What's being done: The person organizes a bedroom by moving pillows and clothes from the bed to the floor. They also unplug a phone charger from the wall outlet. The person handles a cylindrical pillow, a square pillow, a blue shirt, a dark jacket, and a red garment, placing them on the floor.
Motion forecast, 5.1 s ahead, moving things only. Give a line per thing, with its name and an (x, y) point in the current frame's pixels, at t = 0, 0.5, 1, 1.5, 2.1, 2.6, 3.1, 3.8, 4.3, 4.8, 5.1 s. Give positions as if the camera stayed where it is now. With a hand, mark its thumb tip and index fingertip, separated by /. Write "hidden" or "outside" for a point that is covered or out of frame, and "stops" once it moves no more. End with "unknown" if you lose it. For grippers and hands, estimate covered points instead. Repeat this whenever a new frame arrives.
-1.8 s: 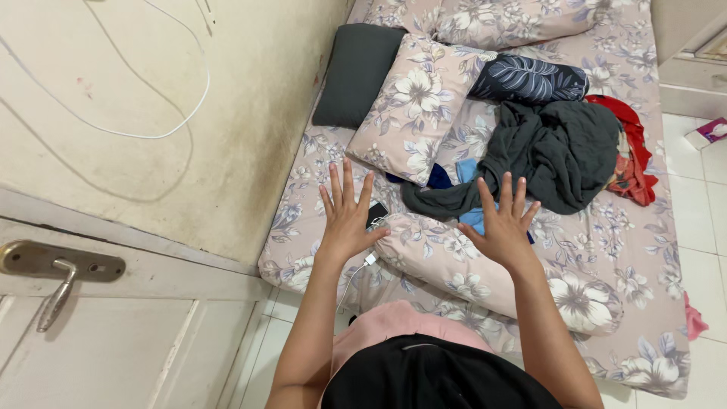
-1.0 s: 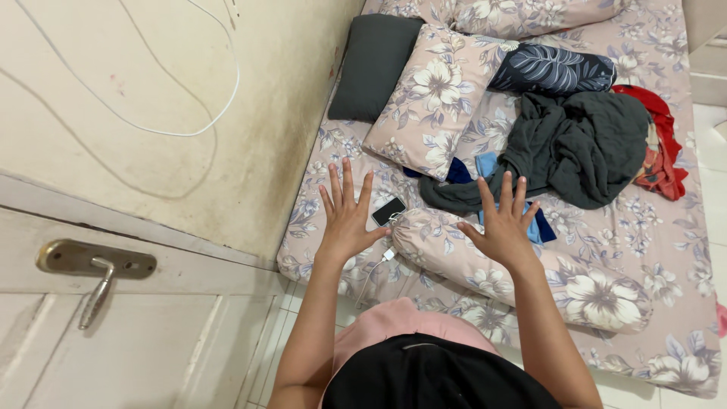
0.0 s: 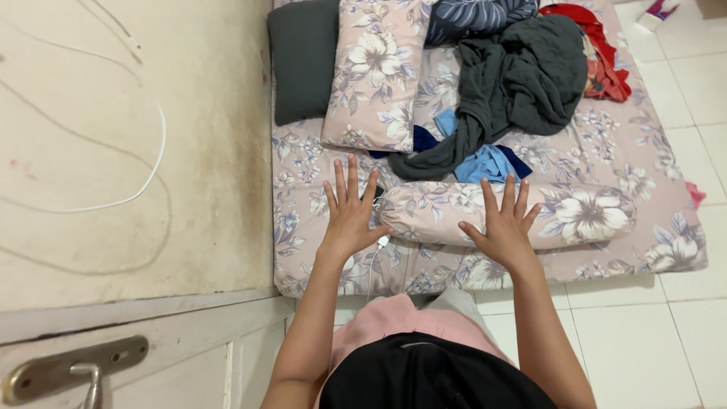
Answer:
pink floral bolster pillow: (511, 216) (511, 216) (511, 216) (511, 216) (511, 216) (489, 245) (488, 254) (517, 296) (623, 315) outside outside
left hand: (392, 233)/(375, 168) (413, 234)/(406, 167) (485, 237)/(484, 171) (529, 258)/(520, 194) (490, 259)/(486, 213) (466, 270)/(473, 231) (472, 262)/(471, 243) (494, 292)/(507, 277) (602, 303)/(631, 299) outside outside
right hand: (460, 226)/(483, 181) (486, 233)/(517, 192) (556, 241)/(594, 201) (594, 270)/(626, 212) (534, 260)/(531, 211) (521, 253)/(507, 223) (516, 253)/(509, 240) (567, 312)/(570, 298) (689, 363)/(705, 355) outside outside

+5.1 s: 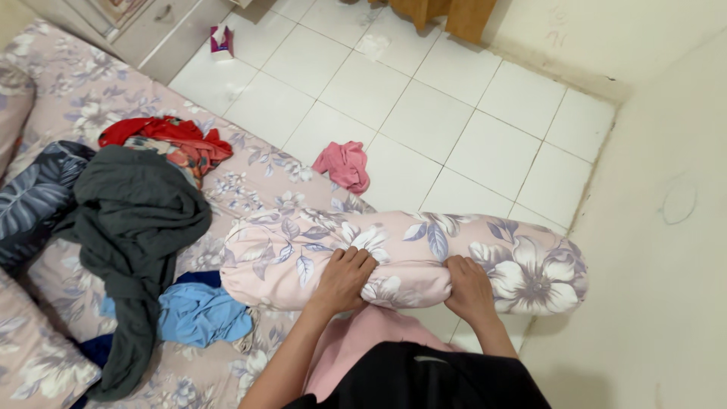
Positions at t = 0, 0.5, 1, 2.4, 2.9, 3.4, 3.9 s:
pink floral bolster pillow: (407, 259) (417, 169) (434, 116) (405, 105) (397, 130) stops
left hand: (360, 295)/(370, 269) (370, 176)/(384, 152) (399, 113)/(410, 87) (405, 92)/(400, 68) (417, 61)/(385, 34) (432, 102)/(389, 85) (429, 255)/(386, 286)
right hand: (448, 286)/(447, 270) (452, 177)/(452, 161) (472, 102)/(468, 88) (428, 72)/(424, 58) (424, 37)/outside (420, 67)/(392, 22) (390, 200)/(335, 169)

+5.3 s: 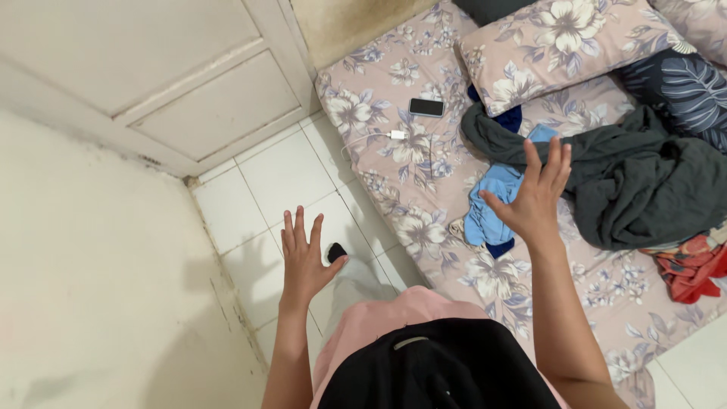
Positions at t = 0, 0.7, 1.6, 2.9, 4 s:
black-screened smartphone: (426, 107) (426, 107) (426, 107) (405, 123) outside
white phone charger with cable: (398, 134) (398, 134) (398, 134) (380, 138) (314, 20)
left hand: (348, 258)/(320, 215) (286, 161)/(274, 121) (332, 141)/(333, 120) (356, 142)/(355, 142) (302, 10)/(303, 11)
right hand: (482, 192)/(529, 142) (392, 135)/(424, 88) (388, 99)/(404, 62) (414, 121)/(413, 118) (405, 2)/outside

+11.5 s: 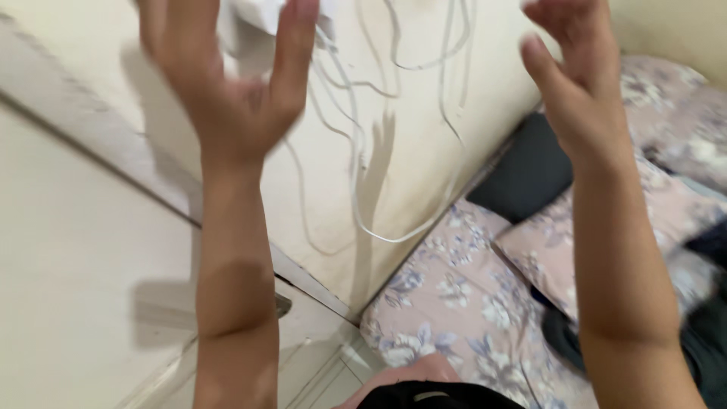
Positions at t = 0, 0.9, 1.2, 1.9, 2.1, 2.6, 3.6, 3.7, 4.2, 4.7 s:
light blue shirt with navy trim: hidden (581, 378) (581, 378) (581, 378) (581, 378) (581, 378) (577, 386) (573, 385) (573, 399) outside
right hand: (527, 51)/(544, 10) outside outside outside outside outside outside/(584, 400) outside/(588, 395) outside outside

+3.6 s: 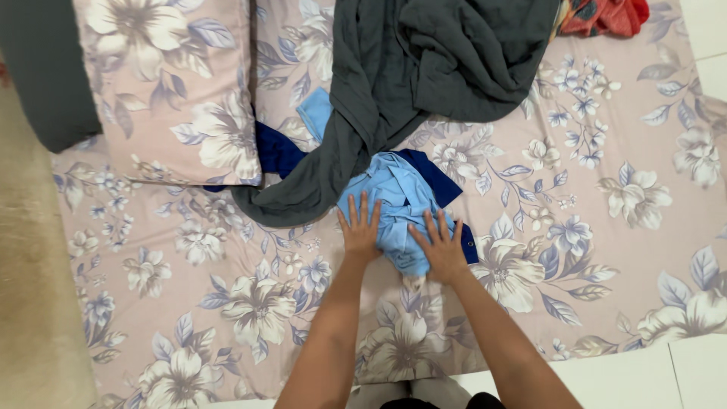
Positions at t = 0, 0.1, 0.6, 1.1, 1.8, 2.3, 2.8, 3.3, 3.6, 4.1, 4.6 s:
light blue shirt with navy trim: (400, 209) (399, 210) (391, 252) (514, 405) outside hidden hidden hidden outside outside outside
left hand: (381, 250)/(378, 203) (382, 243)/(379, 205) (393, 282)/(386, 258) outside outside unknown
right hand: (426, 276)/(410, 226) (426, 262)/(410, 214) (425, 308)/(423, 272) outside unknown

